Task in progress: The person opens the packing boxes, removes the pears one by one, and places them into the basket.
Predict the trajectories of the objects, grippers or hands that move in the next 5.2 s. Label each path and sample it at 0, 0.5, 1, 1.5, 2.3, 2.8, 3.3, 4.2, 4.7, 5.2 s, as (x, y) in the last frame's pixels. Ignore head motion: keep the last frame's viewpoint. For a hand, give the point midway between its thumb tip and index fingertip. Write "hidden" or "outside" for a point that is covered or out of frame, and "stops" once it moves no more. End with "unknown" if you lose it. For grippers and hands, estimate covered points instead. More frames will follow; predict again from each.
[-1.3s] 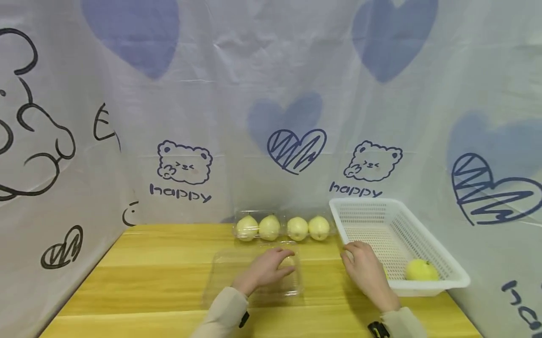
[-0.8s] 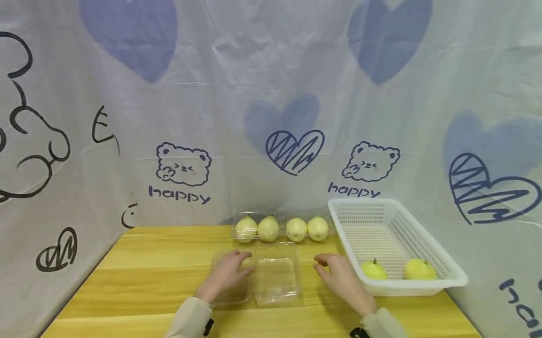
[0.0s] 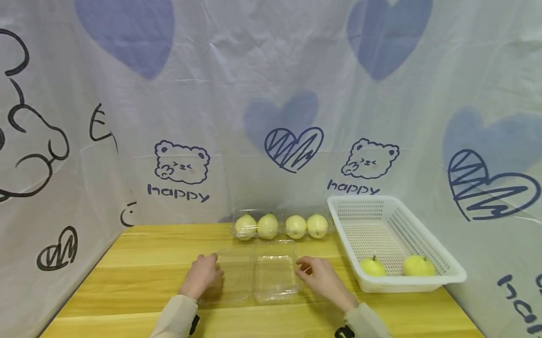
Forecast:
empty clear plastic clamshell box: (252, 277) (252, 277) (253, 272) (266, 269) (276, 269) (269, 270) (241, 274) (173, 251) (168, 248) (164, 246)
left hand: (221, 260) (216, 259) (215, 237) (241, 230) (276, 269) (268, 271) (229, 254) (151, 238) (143, 243) unknown
right hand: (292, 263) (292, 265) (292, 265) (293, 264) (297, 254) (287, 259) (259, 267) (271, 269) (288, 259) (321, 244)

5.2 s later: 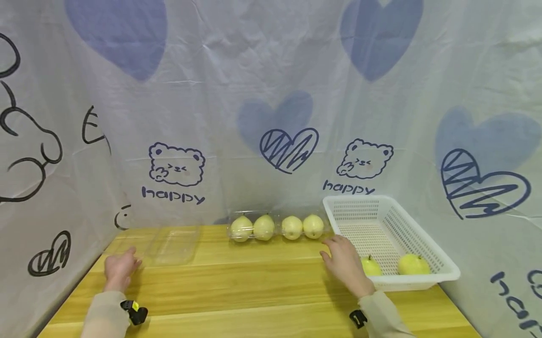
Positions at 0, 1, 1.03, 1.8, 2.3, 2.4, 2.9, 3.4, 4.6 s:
clear plastic clamshell box: (253, 225) (253, 225) (253, 225) (253, 225) (253, 225) (253, 225) (253, 224) (253, 225) (255, 240)
pale yellow pear: (263, 227) (263, 227) (263, 227) (263, 227) (264, 227) (264, 227) (264, 226) (264, 228) (265, 242)
pale yellow pear: (241, 228) (241, 228) (241, 228) (241, 228) (242, 228) (242, 228) (242, 227) (243, 228) (242, 243)
right hand: (317, 244) (329, 243) (329, 243) (335, 242) (334, 243) (334, 243) (334, 243) (333, 244) (323, 245)

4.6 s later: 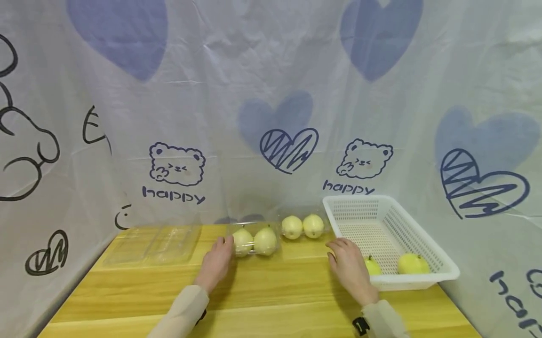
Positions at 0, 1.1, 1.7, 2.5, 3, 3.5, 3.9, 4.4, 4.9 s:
clear plastic clamshell box: (255, 239) (260, 258) (260, 257) (262, 257) (262, 256) (260, 258) (262, 260) (269, 261) (269, 261)
pale yellow pear: (265, 241) (271, 264) (271, 265) (270, 266) (270, 265) (271, 266) (273, 266) (281, 260) (282, 261)
pale yellow pear: (242, 242) (249, 257) (250, 257) (251, 257) (251, 257) (250, 260) (251, 262) (257, 265) (258, 266)
left hand: (231, 245) (237, 260) (240, 255) (241, 256) (238, 256) (237, 253) (242, 255) (248, 263) (250, 264)
right hand: (323, 245) (272, 259) (268, 259) (268, 257) (267, 258) (268, 258) (270, 259) (285, 255) (289, 261)

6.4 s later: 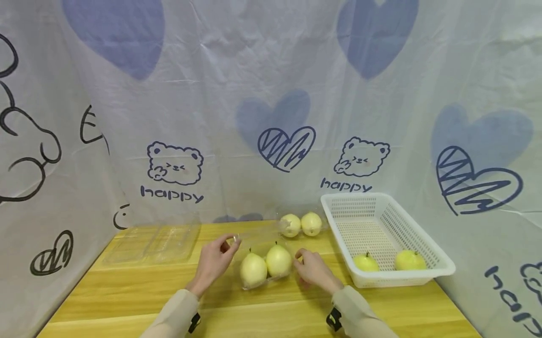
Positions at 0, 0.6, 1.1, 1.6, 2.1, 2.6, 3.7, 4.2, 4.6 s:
pale yellow pear: (279, 261) (279, 261) (279, 261) (279, 261) (279, 261) (273, 264) (270, 258) (283, 245) (303, 235)
left hand: (240, 235) (231, 236) (228, 242) (233, 250) (233, 250) (235, 250) (236, 250) (243, 243) (270, 243)
right hand: (290, 254) (290, 254) (288, 255) (288, 254) (278, 252) (271, 252) (264, 256) (274, 243) (295, 232)

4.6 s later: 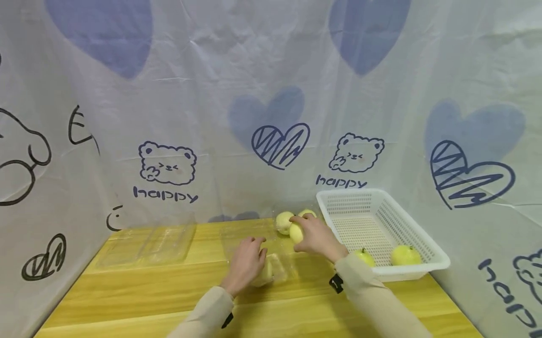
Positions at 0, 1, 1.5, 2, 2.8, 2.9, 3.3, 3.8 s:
pale yellow pear: (298, 233) (367, 228) (388, 229) (384, 227) (381, 239) (382, 240) (389, 241) (389, 241)
left hand: (266, 241) (334, 266) (345, 272) (345, 271) (345, 271) (345, 270) (344, 270) (333, 268)
right hand: (290, 230) (353, 224) (373, 228) (369, 228) (370, 235) (371, 234) (368, 227) (336, 221)

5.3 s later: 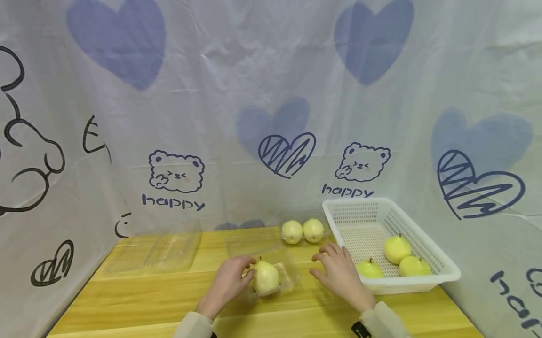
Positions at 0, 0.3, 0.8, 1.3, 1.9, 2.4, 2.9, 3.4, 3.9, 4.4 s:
pale yellow pear: (265, 278) (265, 278) (268, 279) (270, 276) (266, 269) (266, 257) (263, 246) (275, 241) (306, 240) (332, 245)
left hand: (255, 261) (252, 264) (267, 265) (274, 264) (271, 263) (272, 249) (271, 239) (282, 234) (310, 233) (337, 239)
right hand: (308, 261) (312, 262) (311, 270) (293, 276) (290, 278) (325, 256) (368, 245) (392, 246) (401, 246) (402, 247)

